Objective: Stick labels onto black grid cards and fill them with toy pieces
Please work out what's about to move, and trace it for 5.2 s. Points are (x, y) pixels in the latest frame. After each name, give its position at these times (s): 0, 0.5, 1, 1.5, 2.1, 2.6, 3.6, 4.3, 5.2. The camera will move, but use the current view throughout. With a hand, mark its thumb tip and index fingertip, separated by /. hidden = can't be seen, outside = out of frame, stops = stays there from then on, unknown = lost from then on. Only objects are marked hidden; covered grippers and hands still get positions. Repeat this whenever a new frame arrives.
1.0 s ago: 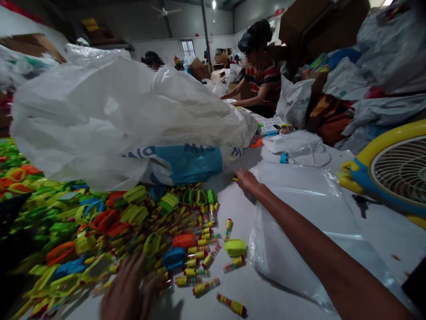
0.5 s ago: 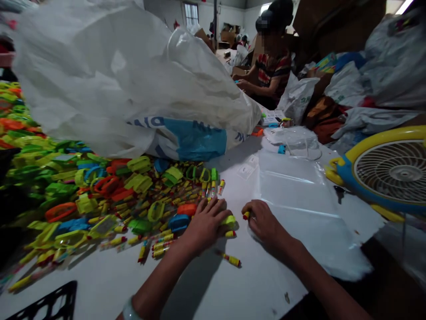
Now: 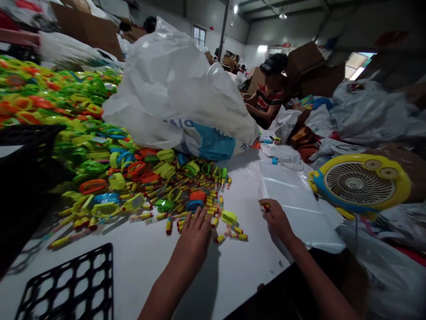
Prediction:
lime-yellow toy watch: (229, 218) (229, 218) (200, 253) (194, 266) (188, 283) (229, 210) (229, 189) stops
blue toy watch: (194, 206) (164, 221) (164, 221) (164, 221) (164, 221) (166, 220) (179, 255) (174, 271) (189, 270)
yellow candy tube with red cap: (266, 207) (207, 222) (185, 242) (197, 251) (183, 276) (234, 211) (243, 191) stops
yellow candy tube with red cap: hidden hidden hidden hidden hidden hidden (191, 248) (186, 258) (202, 266)
left hand: (208, 230)/(212, 217) (183, 286)/(188, 261) (178, 251)/(188, 250) (186, 260)/(192, 259) (180, 271)/(177, 293) (173, 235)/(174, 223) (179, 253)/(184, 246) (178, 259)/(181, 270) (193, 257)/(193, 272)
right hand: (266, 211)/(260, 207) (212, 224)/(209, 215) (192, 252)/(186, 237) (204, 258)/(195, 250) (190, 286)/(190, 273) (232, 219)/(232, 212) (195, 255)/(190, 250) (190, 274)/(187, 259) (204, 264)/(212, 264)

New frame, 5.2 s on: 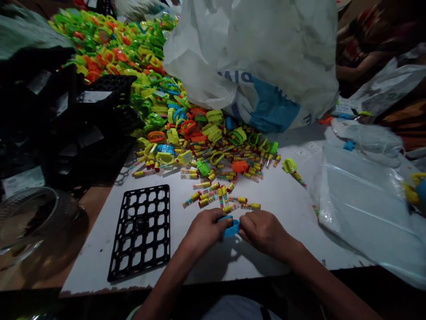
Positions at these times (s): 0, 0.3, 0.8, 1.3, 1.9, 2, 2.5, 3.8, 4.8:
blue toy watch: (230, 228) (278, 179) (287, 171) stops
orange toy watch: (240, 166) (240, 166) (219, 196) (213, 211) (223, 223) (224, 223) (227, 233) (294, 181) (294, 181)
green toy watch: (203, 167) (203, 167) (203, 167) (203, 167) (203, 167) (203, 167) (203, 167) (217, 205) (247, 196)
yellow candy tube with red cap: (242, 228) (265, 209) (298, 181) (298, 181) (298, 181) (298, 181) (298, 181) hidden hidden
yellow candy tube with red cap: hidden hidden hidden (256, 208) (233, 216) (233, 216) (235, 230) (309, 188) (309, 188)
left hand: (233, 218)/(232, 229) (230, 200)/(234, 200) (217, 192)/(220, 187) (210, 206)/(213, 212) (218, 218)/(215, 229) (218, 218)/(215, 229) (222, 223)/(218, 235) (216, 217)/(223, 210) (218, 209)/(222, 198)
right hand: (242, 226)/(248, 229) (268, 181)/(268, 173) (234, 208)/(231, 204) (251, 211)/(253, 207) (236, 223)/(225, 214) (236, 222)/(225, 214) (231, 230)/(231, 228) (235, 210)/(224, 201) (261, 205)/(261, 199)

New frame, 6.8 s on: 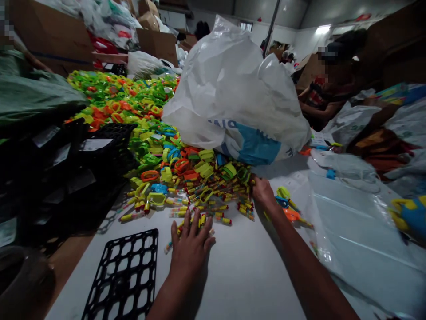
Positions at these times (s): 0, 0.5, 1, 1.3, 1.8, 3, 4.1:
blue toy watch: (282, 202) (282, 202) (282, 202) (282, 202) (282, 202) (281, 192) (285, 200)
orange toy watch: (292, 215) (292, 215) (292, 215) (292, 215) (292, 215) (285, 205) (291, 218)
yellow toy watch: (270, 220) (275, 228) stops
green toy watch: hidden (264, 185) (262, 218) stops
left hand: (207, 236)/(211, 218) (215, 230)/(220, 211) (261, 227)/(257, 205) (250, 213)/(248, 198) (245, 213)/(244, 199) (270, 186)/(272, 184) (207, 211)/(208, 205)
right hand: (256, 184)/(251, 177) (260, 182)/(256, 182) (268, 183)/(257, 172) (244, 180)/(238, 168) (282, 183)/(272, 177) (288, 202)/(280, 195) (217, 191)/(214, 179)

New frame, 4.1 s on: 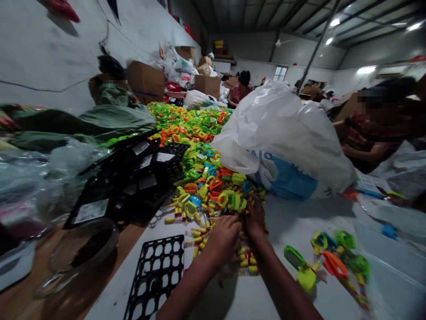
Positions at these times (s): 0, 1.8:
left hand: (240, 231)/(241, 226) (215, 190)/(214, 189)

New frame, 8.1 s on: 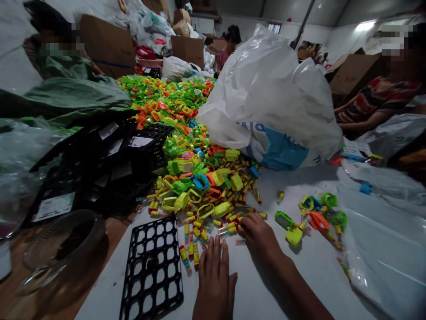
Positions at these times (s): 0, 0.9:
yellow toy watch: (222, 210) (221, 250)
left hand: (227, 269)/(227, 246) (220, 240)/(225, 238)
right hand: (244, 228)/(243, 229) (234, 250)/(230, 232)

